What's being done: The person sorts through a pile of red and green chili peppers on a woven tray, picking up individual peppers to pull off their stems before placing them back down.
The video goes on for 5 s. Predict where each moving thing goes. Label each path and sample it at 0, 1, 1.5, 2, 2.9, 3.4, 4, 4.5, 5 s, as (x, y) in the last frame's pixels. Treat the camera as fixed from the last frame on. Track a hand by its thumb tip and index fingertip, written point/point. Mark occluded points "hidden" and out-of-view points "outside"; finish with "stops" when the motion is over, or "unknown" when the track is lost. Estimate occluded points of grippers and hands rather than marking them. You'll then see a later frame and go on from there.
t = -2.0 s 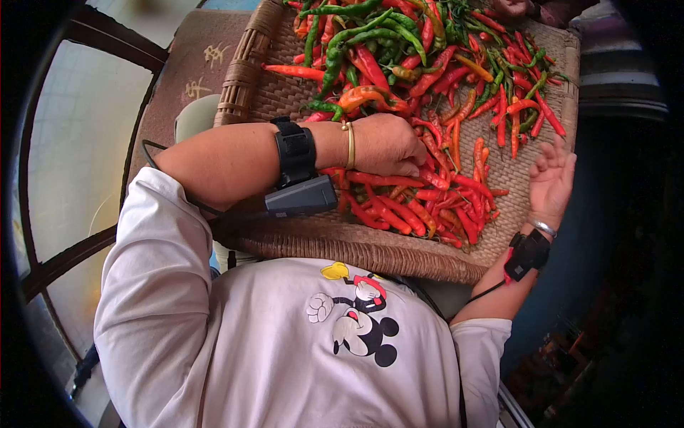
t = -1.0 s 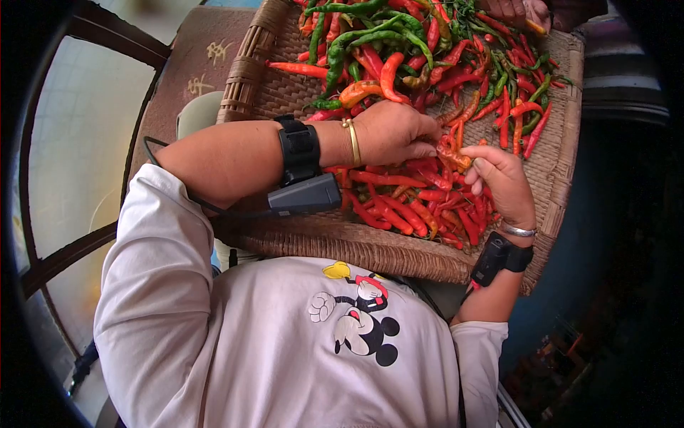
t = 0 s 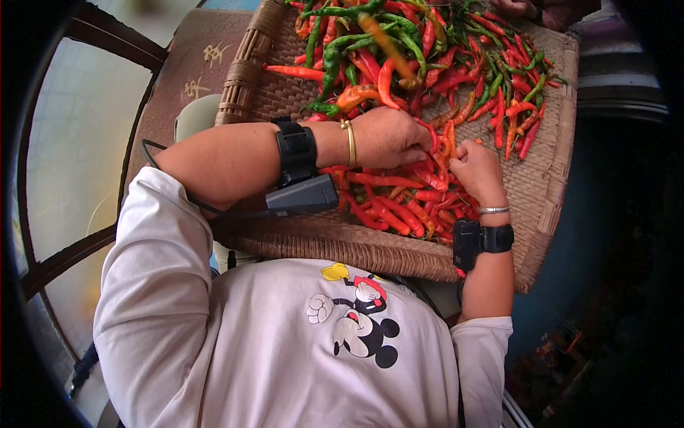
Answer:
slender orange chili: (451, 140) (526, 147) (526, 147) (526, 147) (526, 147) (526, 147) (526, 147) hidden hidden
curved orange-red chili: hidden (446, 149) (500, 120) hidden hidden hidden hidden hidden hidden
curled orange chili: hidden hidden (446, 145) (445, 141) (525, 124) hidden hidden hidden hidden
wrinkled orange chili: hidden hidden hidden hidden (444, 167) (437, 160) (479, 152) hidden hidden
thin red chili: hidden hidden hidden hidden hidden hidden hidden (426, 172) (468, 137)
left hand: (417, 158)/(423, 148) (415, 156)/(420, 148) (416, 158)/(423, 150) (415, 158)/(421, 149) (424, 151)/(425, 147) (418, 154)/(425, 147) (418, 154)/(423, 144) (407, 168)/(424, 153) (381, 172)/(378, 160)
right hand: (454, 160)/(462, 158) (452, 159)/(462, 157) (510, 137)/(505, 130) (444, 145)/(449, 139) (534, 129)/(525, 124) (436, 162)/(439, 148) (488, 160)/(479, 159) (434, 208)/(428, 181) (488, 150)/(490, 138)

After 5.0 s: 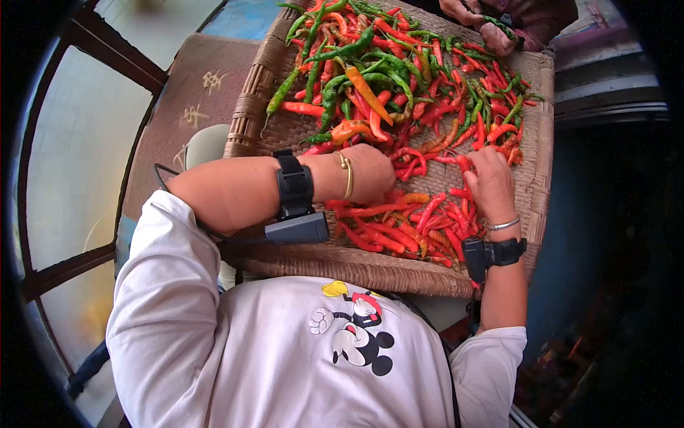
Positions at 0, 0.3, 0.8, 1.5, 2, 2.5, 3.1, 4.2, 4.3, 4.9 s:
light green chili: hidden hidden (424, 84) (510, 113) hidden hidden hidden hidden hidden hidden
slim red chili: hidden hidden hidden hidden (430, 113) (428, 127) (526, 150) hidden hidden hidden
smooth bright red chili: hidden hidden hidden hidden hidden hidden (427, 108) (468, 150) (492, 154) (518, 137)
left hand: (373, 197)/(371, 185) (360, 199)/(359, 195) (416, 163)/(418, 150) (413, 97)/(419, 109) (421, 180)/(424, 171) (430, 146)/(427, 153) (425, 169)/(422, 169) (405, 198)/(403, 185) stops
right hand: (470, 172)/(471, 160) (425, 118)/(433, 102) (434, 103)/(432, 105) (519, 136)/(508, 128) (413, 111)/(429, 108) (440, 152)/(439, 135) (545, 172)/(541, 163) (507, 138)/(498, 137) (529, 146)/(518, 143) (440, 130)/(445, 133)

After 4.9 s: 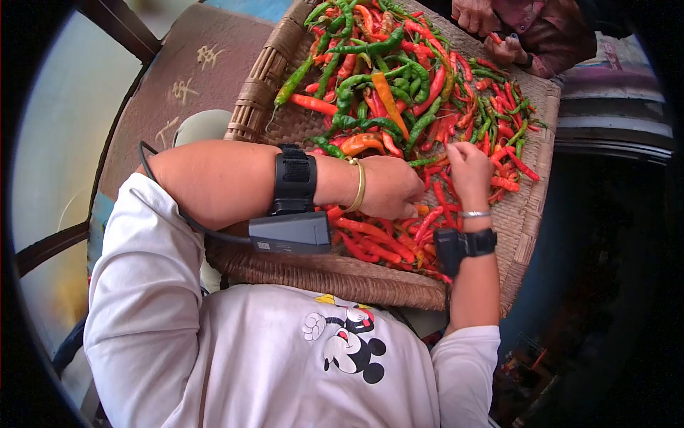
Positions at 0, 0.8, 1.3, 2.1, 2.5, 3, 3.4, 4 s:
long orange-red chili: hidden (447, 111) (493, 183) stops
tapered red chili: hidden hidden (476, 197) (476, 197) (467, 186) (490, 181) (485, 212) (485, 212)
slender green chili: (424, 162) (424, 162) (424, 162) (424, 162) (424, 162) (424, 162) (423, 158) (447, 188)
right hand: (450, 146)/(454, 149) (462, 152)/(461, 160) (537, 199)/(535, 194) (471, 188)/(477, 197) (462, 194)/(473, 189) (497, 194)/(501, 193) (414, 148)/(425, 148) (439, 208)/(431, 205)

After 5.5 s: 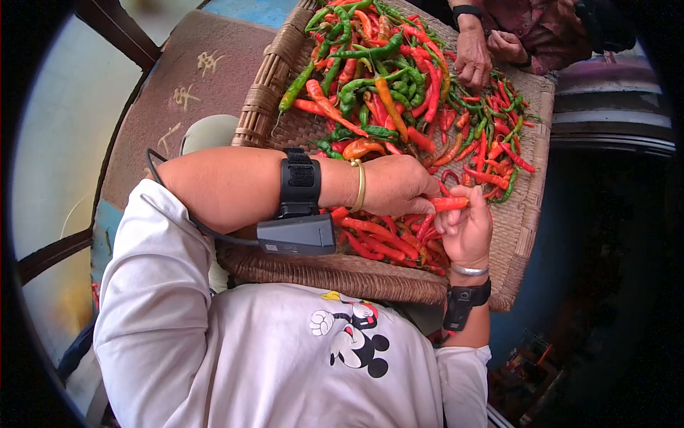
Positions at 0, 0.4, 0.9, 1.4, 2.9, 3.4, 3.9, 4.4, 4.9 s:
straight orange-red chili: (448, 203) (531, 186) hidden hidden hidden hidden hidden hidden hidden
short red chili: hidden hidden (417, 186) (435, 189) (469, 194) hidden hidden hidden hidden
wrinkled yellow-green chili: hidden hidden hidden (431, 169) (434, 190) (448, 195) (508, 221) (519, 229) (506, 228)
left hand: (423, 216)/(429, 202) (405, 202)/(412, 184) (386, 207)/(387, 191) (407, 196)/(410, 179) (407, 199)/(411, 183) (425, 209)/(430, 192) (425, 191)/(430, 177) (420, 195)/(425, 184) (382, 193)/(386, 184)
right hand: (478, 190)/(458, 192) (543, 218)/(534, 210) (425, 178)/(430, 171) (446, 198)/(446, 195) (456, 200)/(457, 193) (479, 205)/(488, 183) (513, 224)/(507, 216) (518, 231)/(518, 221) (479, 229)/(484, 212)

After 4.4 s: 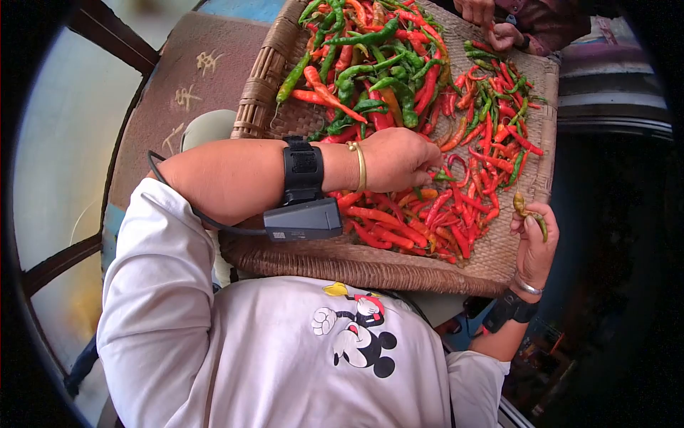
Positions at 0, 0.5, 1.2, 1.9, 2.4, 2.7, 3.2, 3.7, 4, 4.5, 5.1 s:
wrinkled yellow-green chili: (529, 213) (516, 213) (501, 213) stops
small green chili: (441, 175) (441, 175) (433, 187) (502, 183) hidden hidden hidden hidden hidden hidden hidden
curled green chili: hidden (444, 176) (444, 176) (444, 176) (443, 175) (477, 186) (503, 186) stops
curved bright red chili: hidden hidden hidden hidden hidden hidden hidden (424, 178) (463, 161) (525, 190) (517, 222)
left hand: (425, 179)/(429, 168) (386, 179)/(390, 170) (408, 195)/(406, 176) (426, 183)/(432, 175) (430, 178)/(436, 166) (424, 191)/(426, 184) (403, 194)/(408, 185) (385, 199)/(385, 194) (469, 180)/(458, 184) (527, 207)/(517, 210) (482, 244)/(482, 238)
right hand: (527, 215)/(528, 205) (488, 214)/(492, 196) (444, 198)/(448, 194) (501, 191)/(510, 176) (456, 186)/(454, 175) (488, 181)/(481, 175) (481, 237)/(481, 225) (452, 263)/(453, 246) (461, 268)/(464, 253) (481, 252)/(487, 233) (521, 247)/(502, 242)

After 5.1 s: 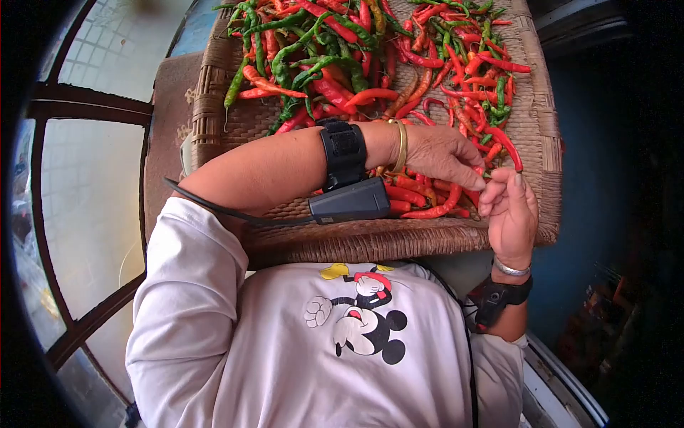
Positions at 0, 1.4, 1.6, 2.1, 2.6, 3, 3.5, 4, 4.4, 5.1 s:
wrinkled red-orange chili: hidden (453, 168) (453, 176) (479, 176) (506, 158) (509, 134) (509, 134) (509, 134) (509, 134) hidden
thick curved orange-red chili: (373, 95) (373, 95) (373, 95) (373, 95) (388, 100) (402, 106) (423, 114) (422, 157) (458, 143) (468, 133)
left hand: (472, 184)/(474, 178) (425, 160)/(421, 151) (426, 159)/(423, 149) (486, 161)/(477, 164) (429, 113)/(430, 100) (365, 106)/(368, 103) (396, 127)/(408, 107) (396, 160)/(412, 143) (383, 166)/(378, 151) (391, 148)/(386, 127)
right hand: (519, 176)/(495, 176) (458, 201)/(461, 186) (464, 198)/(465, 185) (465, 187)/(464, 188) (524, 170)/(517, 160) (501, 178)/(486, 162) (450, 170)/(440, 154) (442, 160)/(430, 153) (484, 162)/(473, 152) (462, 161)/(446, 143)

